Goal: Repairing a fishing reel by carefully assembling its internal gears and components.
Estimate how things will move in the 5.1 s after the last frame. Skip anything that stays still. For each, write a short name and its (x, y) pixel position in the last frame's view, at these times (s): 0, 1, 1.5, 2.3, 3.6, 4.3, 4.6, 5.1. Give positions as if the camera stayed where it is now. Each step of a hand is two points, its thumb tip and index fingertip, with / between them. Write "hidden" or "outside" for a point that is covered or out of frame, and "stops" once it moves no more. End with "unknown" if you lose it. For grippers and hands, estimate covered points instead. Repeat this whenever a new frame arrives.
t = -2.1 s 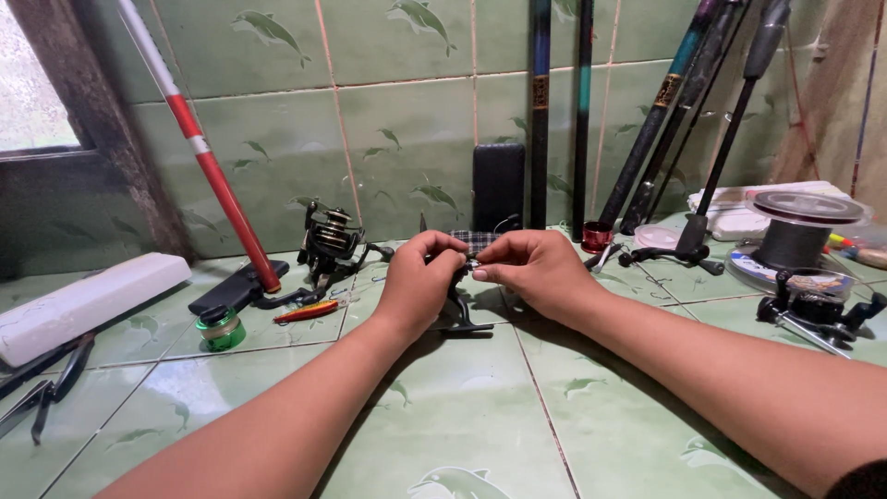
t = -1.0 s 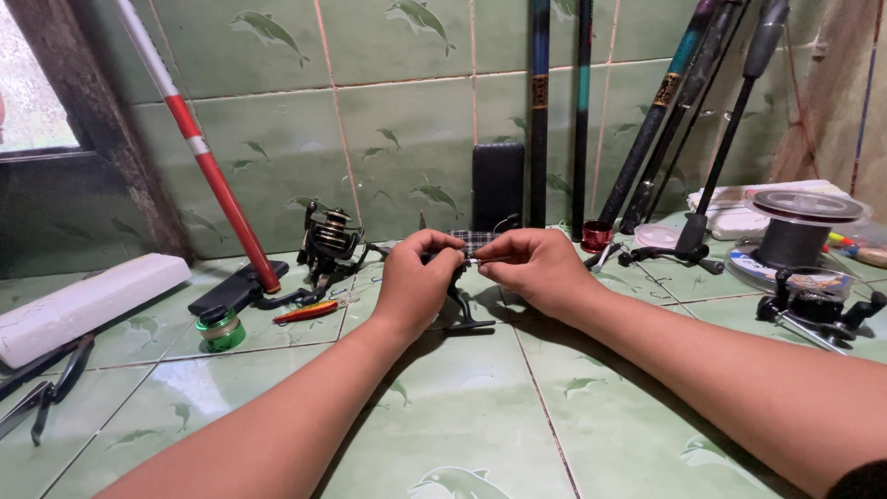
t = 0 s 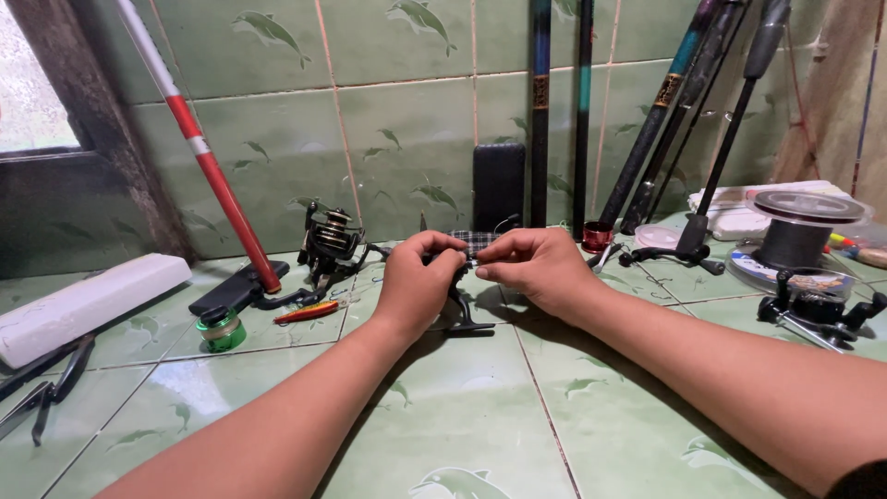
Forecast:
black fishing reel body: (456, 288) (454, 290) (437, 279) (435, 279) (419, 277) (429, 286) stops
black reel rotor: hidden hidden hidden (523, 250) (471, 273) (478, 279) stops
left hand: (458, 258)/(467, 248) (459, 259)/(468, 248) (432, 244)/(441, 239) (430, 247)/(434, 245) (405, 241)/(419, 242) (427, 248)/(442, 251) stops
right hand: (481, 277)/(482, 257) (483, 280)/(479, 260) (499, 244)/(502, 230) (543, 225)/(537, 223) (496, 257)/(491, 250) (487, 268)/(488, 264) (490, 271)/(486, 269) (499, 277)/(488, 270)

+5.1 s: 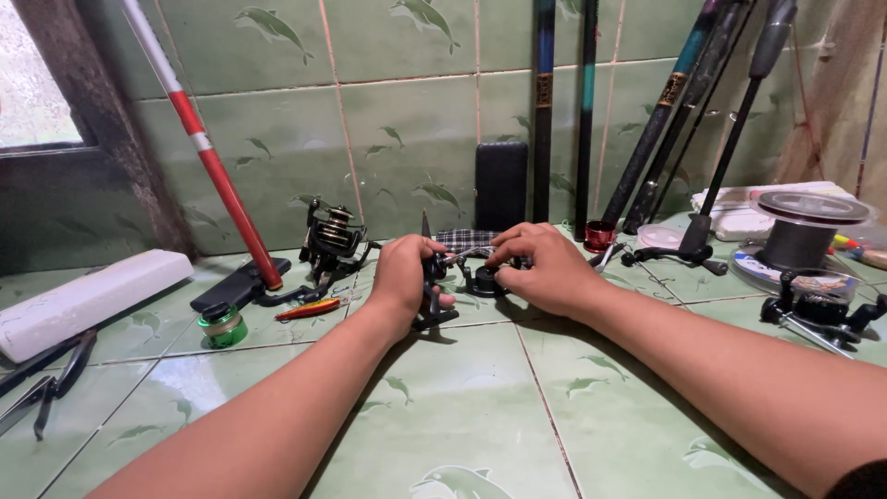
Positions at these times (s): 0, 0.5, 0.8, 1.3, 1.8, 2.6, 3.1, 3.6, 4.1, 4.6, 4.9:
small black screwdriver: hidden hidden hidden hidden hidden hidden (584, 235) (553, 216) (618, 179) (572, 194) (637, 179)
left hand: (430, 248)/(445, 250) (431, 245)/(447, 249) (423, 242)/(439, 246) (412, 243)/(426, 240) (415, 241)/(430, 237) (416, 243)/(430, 238) (416, 243)/(429, 239) (420, 243)/(433, 239) stops
right hand: (502, 275)/(491, 268) (497, 277)/(488, 267) (497, 278)/(492, 269) (533, 255)/(530, 251) (549, 235)/(545, 238) (595, 266)/(585, 261) (588, 246)/(593, 235) (579, 211)/(566, 202) (624, 190)/(619, 177) (585, 206)/(578, 202) (636, 190)/(628, 189)

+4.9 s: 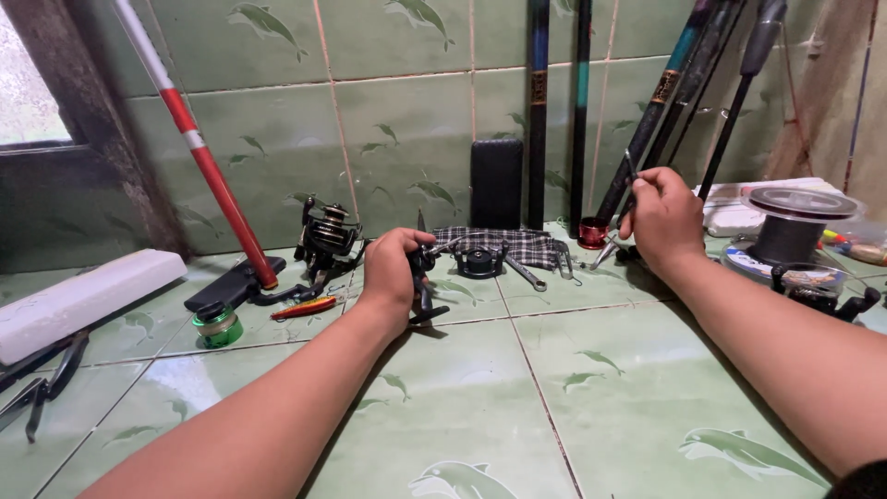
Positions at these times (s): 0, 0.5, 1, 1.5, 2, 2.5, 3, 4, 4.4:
black fishing reel body: (420, 273) (421, 273) (423, 274) (423, 272) (422, 273) (425, 274) (455, 278) (458, 281) (424, 270)
small black screwdriver: (633, 173) (577, 206) (579, 213) (578, 208) (565, 216) (545, 241) (498, 256) (502, 261) (509, 245)
left hand: (413, 242)/(433, 237) (413, 244)/(433, 239) (415, 243)/(436, 239) (415, 243)/(435, 239) (416, 245)/(436, 240) (418, 244)/(437, 239) (462, 249)/(474, 233) (464, 250)/(473, 237) (421, 237)/(430, 233)
right hand: (633, 185)/(625, 184) (587, 218)/(583, 226) (593, 223)/(584, 229) (583, 223)/(577, 226) (588, 222)/(578, 224) (554, 250)/(550, 246) (491, 268)/(490, 250) (493, 265)/(505, 258) (511, 250)/(517, 242)

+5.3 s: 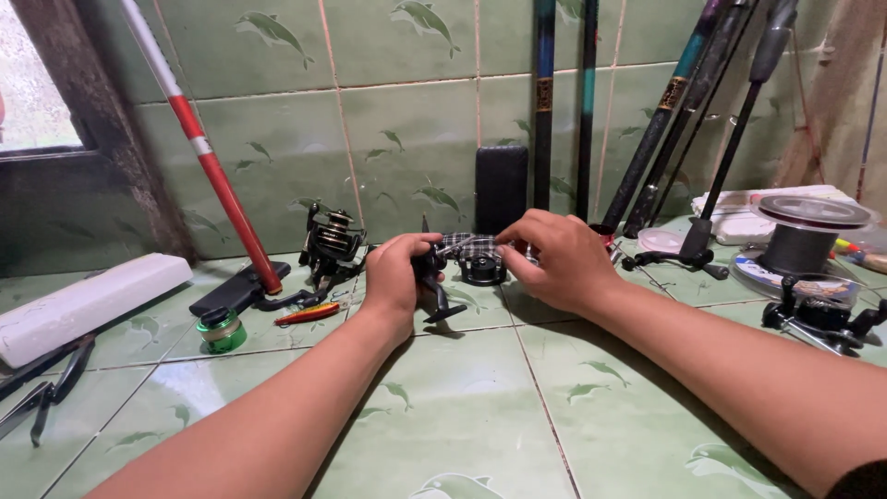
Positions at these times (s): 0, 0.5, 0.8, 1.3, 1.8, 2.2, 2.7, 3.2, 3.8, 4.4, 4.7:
black fishing reel body: (430, 277) (430, 278) (431, 279) (434, 283) (442, 292) (442, 291) (446, 284) (438, 285) stops
small black screwdriver: (539, 260) (553, 265) (542, 257) (520, 235) (497, 266) (496, 265) (490, 261) (492, 271) (484, 278) (486, 277) (494, 273)
left hand: (428, 246)/(440, 235) (426, 246)/(442, 238) (427, 247)/(442, 240) (437, 251)/(450, 242) (449, 257)/(461, 247) (447, 257)/(460, 247) (450, 254)/(465, 246) (433, 244)/(457, 248) (433, 254)/(456, 261) (436, 251)/(458, 253) (435, 250)/(457, 252)
right hand: (506, 252)/(503, 243) (578, 210)/(573, 209) (557, 253)/(561, 259) (527, 239)/(526, 233) (509, 258)/(503, 267) (509, 263)/(504, 268) (502, 264)/(493, 264) (490, 262)/(485, 284) (490, 271)/(485, 279) (490, 264)/(492, 280) (492, 254)/(488, 283)

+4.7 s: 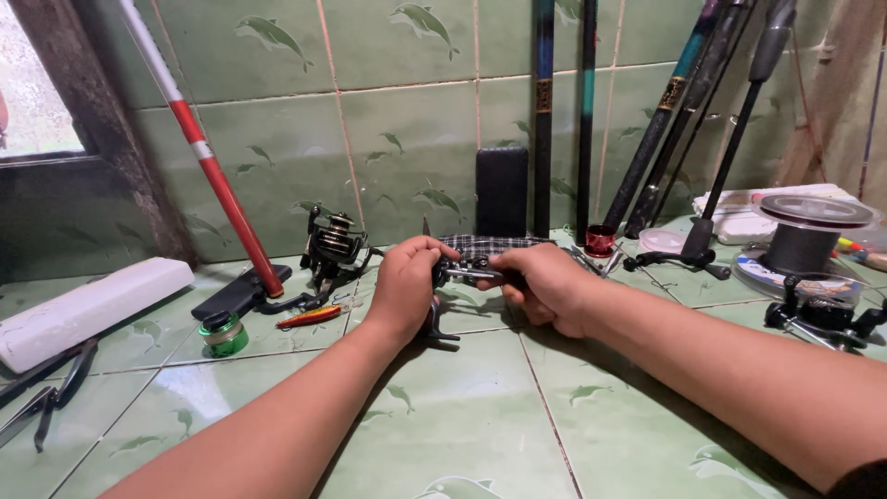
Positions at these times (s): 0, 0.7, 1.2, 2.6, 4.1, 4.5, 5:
right hand: (492, 257)/(488, 286) (485, 274)/(485, 275) (485, 273)/(483, 269) (495, 259)/(490, 271) (493, 259)/(485, 271) (493, 262)/(487, 271) (485, 272)/(479, 268)

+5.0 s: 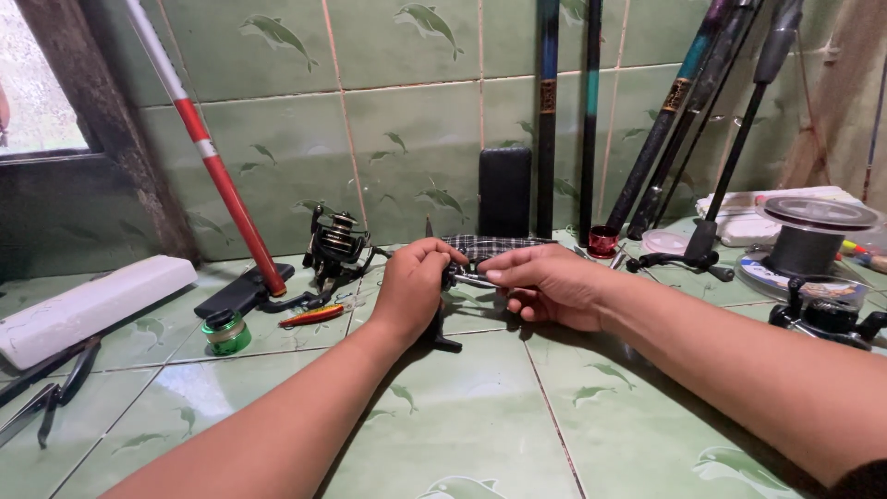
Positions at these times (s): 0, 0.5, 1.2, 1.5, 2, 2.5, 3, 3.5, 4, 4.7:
black fishing reel body: (445, 292) (451, 295) (457, 296) (456, 297) (453, 300) (452, 315) stops
small black screwdriver: (493, 283) (500, 295) (502, 295) (503, 296) (492, 291) (516, 271) (521, 264) (504, 297) stops
left hand: (444, 257)/(464, 260) (452, 264)/(472, 262) (458, 265)/(479, 266) (458, 267)/(476, 271) (452, 268)/(467, 278) (476, 267)/(473, 273) (465, 256)/(465, 265) (462, 254)/(466, 265) (472, 257)/(474, 265) (473, 258)/(475, 263)
right hand: (490, 273)/(484, 269) (493, 282)/(491, 288) (489, 284)/(485, 292) (491, 287)/(491, 294) (497, 273)/(493, 270) (494, 276)/(490, 269) (512, 269)/(507, 257) (506, 279)/(503, 273) (492, 265)/(484, 257) (489, 260)/(481, 252)

